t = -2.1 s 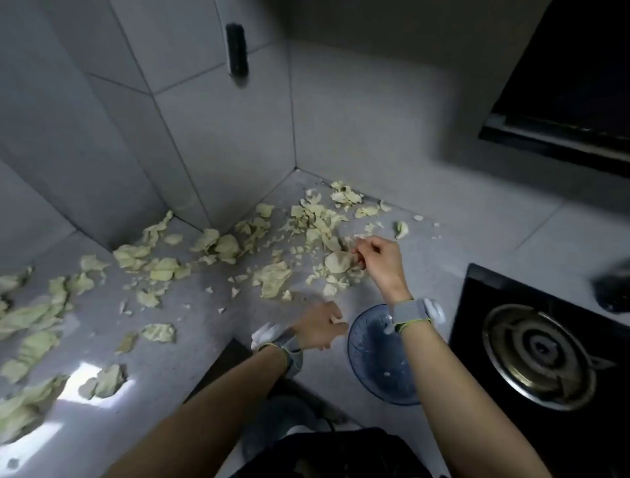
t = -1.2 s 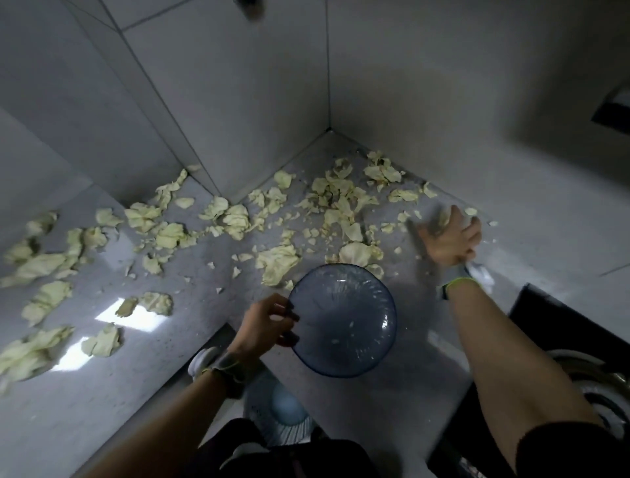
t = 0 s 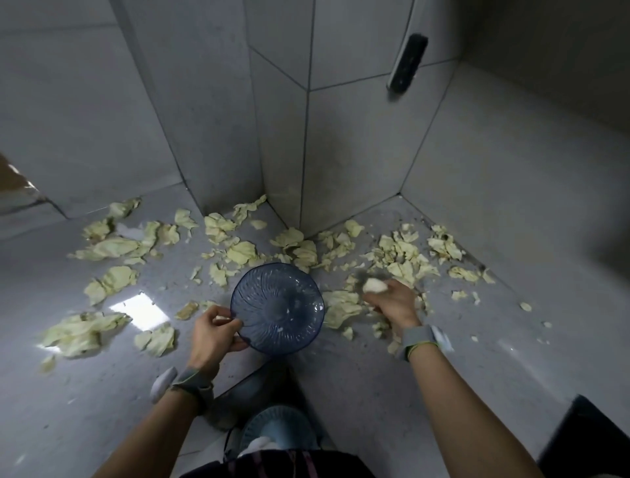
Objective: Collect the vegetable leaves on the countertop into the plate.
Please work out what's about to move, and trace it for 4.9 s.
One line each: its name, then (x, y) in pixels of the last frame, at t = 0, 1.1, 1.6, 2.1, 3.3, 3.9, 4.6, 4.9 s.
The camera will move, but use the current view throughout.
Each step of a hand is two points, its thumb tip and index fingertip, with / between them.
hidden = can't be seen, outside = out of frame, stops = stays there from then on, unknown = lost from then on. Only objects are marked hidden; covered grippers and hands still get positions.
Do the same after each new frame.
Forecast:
blue glass plate: (278, 309) (301, 282) (320, 261) (332, 260) (317, 271) (300, 293) (295, 310) (287, 304)
bunch of pale cabbage leaves: (375, 287) (298, 289) (315, 270) (326, 269) (311, 278) (296, 299) (292, 318) (266, 306)
handful of torn cabbage leaves: (402, 256) (402, 256) (402, 256) (393, 259) (373, 285) (373, 309) (302, 295) (279, 295)
left hand: (237, 324)/(234, 320) (263, 304)/(266, 294) (279, 283)/(282, 272) (288, 278)/(294, 267) (271, 288)/(277, 277) (255, 311)/(260, 301) (260, 329)/(260, 321) (246, 323)/(250, 315)
right hand: (362, 297)/(374, 289) (401, 259)/(420, 256) (421, 238)/(443, 228) (401, 239)/(405, 233) (365, 294)/(361, 265) (370, 298)/(370, 281) (298, 264)/(302, 253) (269, 300)/(270, 278)

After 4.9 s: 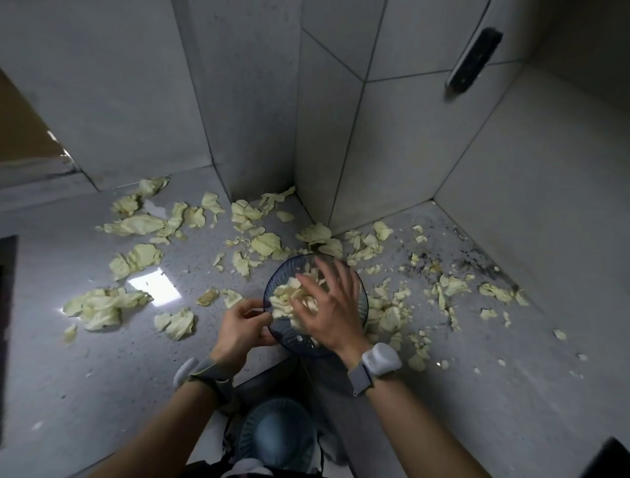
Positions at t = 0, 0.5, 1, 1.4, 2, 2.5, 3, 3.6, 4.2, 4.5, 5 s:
blue glass plate: (315, 306) (273, 290) (258, 275) (258, 269) (256, 273) (261, 286) (304, 303) (312, 320) (284, 322) (282, 319) (275, 320)
bunch of pale cabbage leaves: (290, 304) (270, 289) (254, 275) (254, 268) (252, 271) (257, 285) (290, 302) (308, 319) (280, 321) (279, 318) (273, 320)
handful of torn cabbage leaves: (320, 239) (320, 239) (320, 239) (320, 241) (311, 239) (332, 262) (310, 285) hidden hidden hidden hidden
left hand: (269, 318)/(274, 310) (231, 304)/(234, 297) (214, 287)/(220, 280) (214, 285)/(219, 274) (210, 289)/(216, 278) (217, 303)/(222, 293) (261, 316)/(266, 309) (270, 336)/(273, 331) (240, 345)/(245, 336) (239, 343)/(242, 332) (234, 343)/(236, 334)
right hand: (295, 299)/(298, 275) (335, 245)/(342, 237) (358, 226)/(379, 218) (316, 256)/(329, 243) (303, 258)/(312, 237) (325, 269)/(331, 259) (296, 290)/(305, 259) (390, 299)/(396, 285) (331, 326)/(355, 286) (322, 312)/(342, 273) (331, 295)/(334, 280)

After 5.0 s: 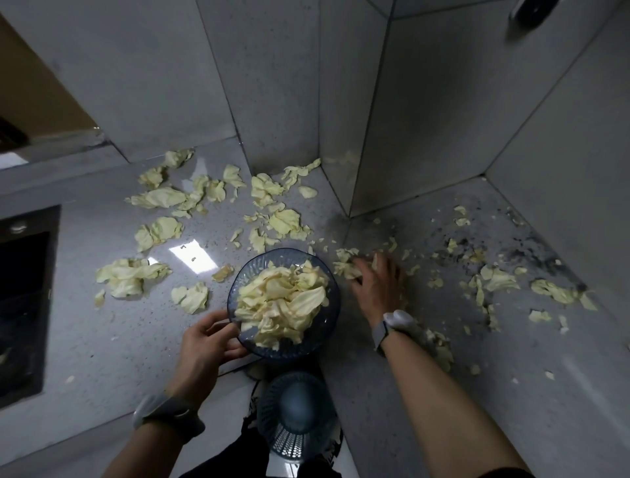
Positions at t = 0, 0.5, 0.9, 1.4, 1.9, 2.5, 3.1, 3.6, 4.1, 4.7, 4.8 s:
blue glass plate: (283, 304) (314, 302) (355, 305) (397, 312) (400, 302) (393, 305) (371, 300) (373, 308) (358, 315) (357, 329) (358, 332)
bunch of pale cabbage leaves: (282, 304) (311, 301) (339, 303) (378, 306) (396, 300) (389, 302) (367, 297) (370, 305) (355, 312) (339, 327) (340, 330)
left hand: (240, 324)/(243, 315) (270, 315)/(274, 308) (309, 311)/(314, 303) (351, 314)/(352, 307) (357, 310)/(356, 299) (345, 313)/(351, 302) (325, 311)/(332, 301) (326, 319)/(332, 308) (313, 329)/(320, 321) (307, 340)/(312, 331) (306, 341)/(312, 332)
right hand: (349, 281)/(354, 264) (391, 247)/(390, 259) (342, 294)/(355, 254) (380, 342)/(395, 267) (545, 285)/(582, 284) (471, 287)/(477, 271) (446, 262)/(450, 238) (452, 310)/(458, 295) (447, 293)/(452, 299) (342, 311)/(347, 277) (339, 315)/(347, 278)

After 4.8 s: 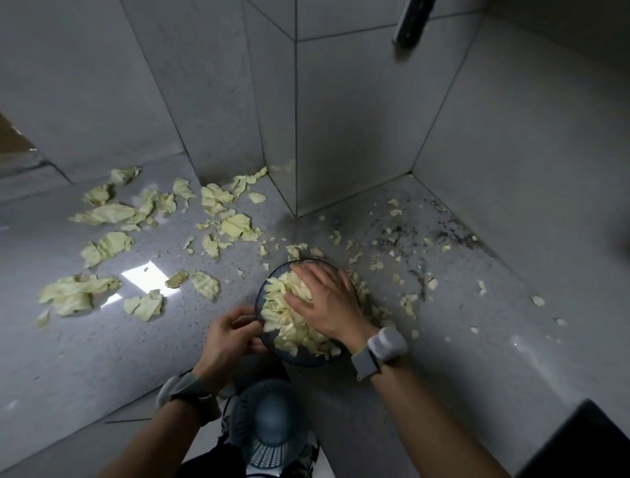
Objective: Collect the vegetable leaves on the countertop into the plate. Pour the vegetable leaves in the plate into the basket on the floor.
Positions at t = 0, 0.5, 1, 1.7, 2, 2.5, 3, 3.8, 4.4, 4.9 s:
blue glass plate: (308, 311) (280, 339) (246, 398) outside outside (240, 473) (256, 456) (259, 449) (256, 445) (241, 461)
bunch of pale cabbage leaves: (292, 313) (278, 332) (256, 377) (229, 471) outside (254, 460) (264, 450) (270, 415) stops
left hand: (261, 326)/(266, 317) (227, 373)/(237, 358) (185, 431)/(195, 415) outside outside outside/(212, 462) (230, 451)/(230, 444) (240, 433)/(238, 434) (236, 421)/(232, 430) (213, 442)/(208, 445)
right hand: (287, 295)/(293, 263) (343, 286)/(339, 272) (302, 388)/(300, 366) outside outside outside (285, 467)/(283, 461) (286, 453)/(285, 454) (283, 451)/(282, 454) (276, 474)/outside

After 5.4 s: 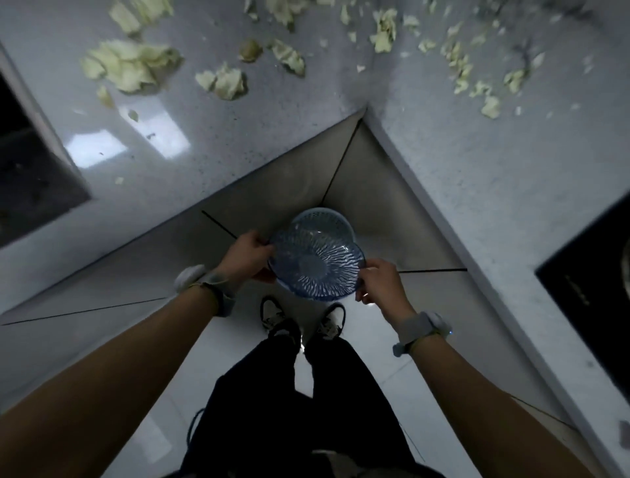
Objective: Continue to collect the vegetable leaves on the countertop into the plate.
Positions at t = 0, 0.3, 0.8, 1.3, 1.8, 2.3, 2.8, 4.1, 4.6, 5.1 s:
blue glass plate: (315, 264) (324, 237) (368, 158) (397, 103) (384, 91) (360, 78) (325, 63) (325, 45) (264, 5) (231, 14)
handful of small cabbage scraps: hidden (472, 82) (472, 82) (503, 79) (455, 50) (393, 22) (305, 58) (304, 43) (247, 10) (214, 22)
left hand: (274, 250)/(271, 250) (273, 235)/(268, 224) (315, 162)/(320, 148) (350, 114)/(352, 97) (338, 103)/(340, 85) (310, 88)/(313, 73) (271, 75)/(276, 57) (273, 61)/(275, 45) (218, 27)/(217, 12) (186, 37)/(182, 19)
right hand: (361, 279)/(355, 275) (375, 250)/(370, 244) (442, 165)/(439, 157) (482, 85)/(515, 84) (461, 45)/(461, 66) (389, 28)/(390, 8) (394, 0)/outside (330, 3)/outside outside outside

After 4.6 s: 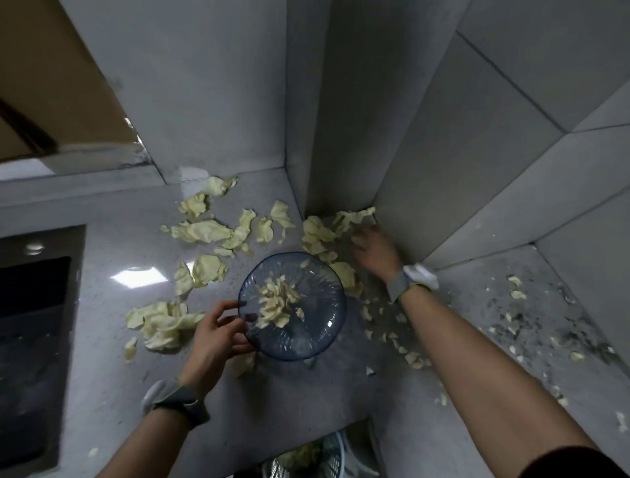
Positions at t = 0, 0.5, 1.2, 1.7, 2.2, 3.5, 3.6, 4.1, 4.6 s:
blue glass plate: (292, 306) (264, 300) (263, 296) (267, 295) (277, 306) (226, 324) (226, 325) (243, 333) (201, 340)
handful of small cabbage scraps: (278, 302) (248, 293) (249, 289) (254, 291) (262, 304) hidden hidden hidden hidden
handful of large cabbage leaves: (328, 239) (327, 239) (324, 251) (330, 273) (318, 264) (215, 330) (214, 331) (229, 337) (189, 343)
left hand: (244, 321)/(250, 306) (216, 318)/(219, 304) (217, 316)/(219, 299) (221, 314)/(223, 300) (230, 325)/(232, 310) (172, 353)/(175, 335) (172, 354)/(175, 336) (190, 361)/(192, 341) (150, 379)/(149, 357)
right hand: (354, 245)/(355, 237) (335, 233)/(340, 211) (302, 265)/(300, 226) (337, 289)/(314, 259) (301, 278)/(303, 246) (291, 292)/(295, 286) (301, 293)/(299, 284) (229, 315)/(227, 292) (307, 326)/(328, 312)

